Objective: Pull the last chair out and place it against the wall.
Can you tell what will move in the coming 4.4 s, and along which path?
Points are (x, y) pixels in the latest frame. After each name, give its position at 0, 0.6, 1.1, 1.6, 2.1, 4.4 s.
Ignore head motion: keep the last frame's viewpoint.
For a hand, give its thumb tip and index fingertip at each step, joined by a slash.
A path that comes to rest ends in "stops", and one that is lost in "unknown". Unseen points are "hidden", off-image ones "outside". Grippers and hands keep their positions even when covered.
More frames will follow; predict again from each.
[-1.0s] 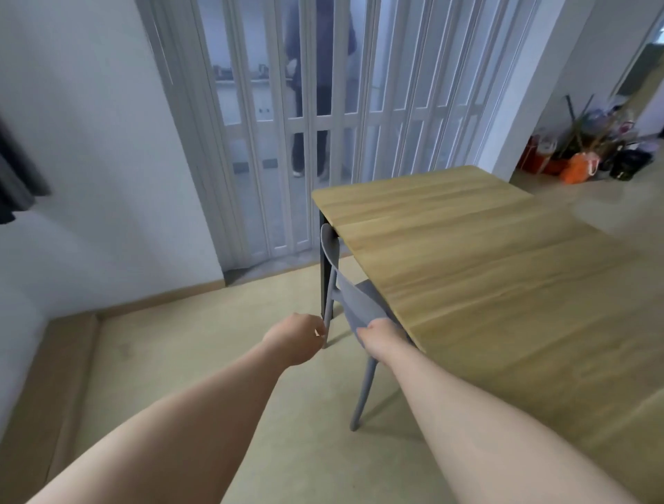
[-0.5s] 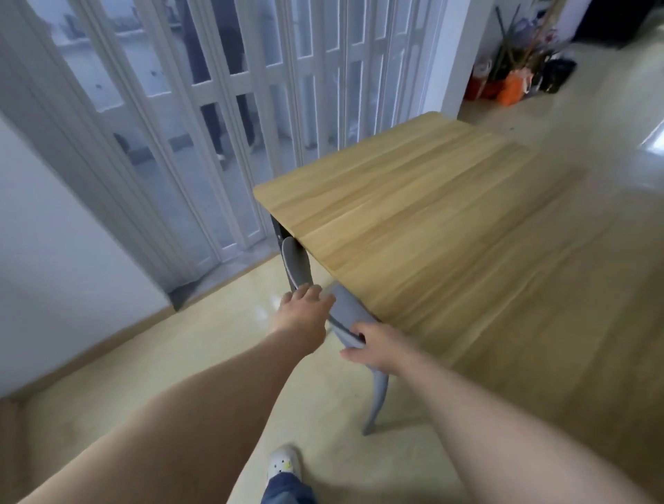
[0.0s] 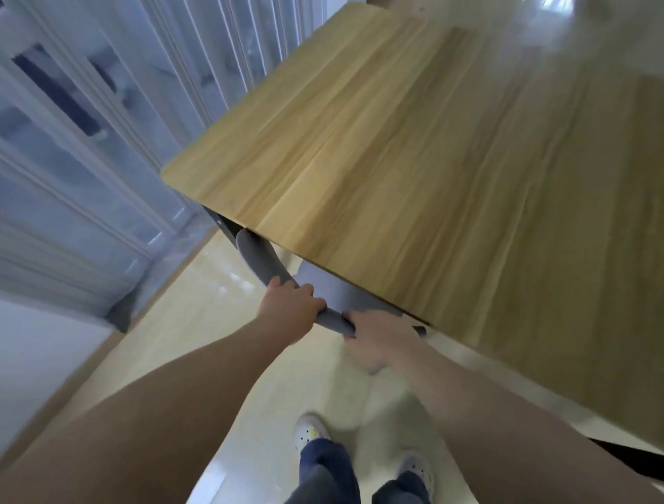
gray plastic chair: (330, 295) (346, 348) outside outside outside outside
left hand: (305, 307)/(320, 300) (334, 393)/(334, 382) outside outside outside outside
right hand: (350, 335)/(349, 325) (399, 381)/(385, 382) outside outside outside outside

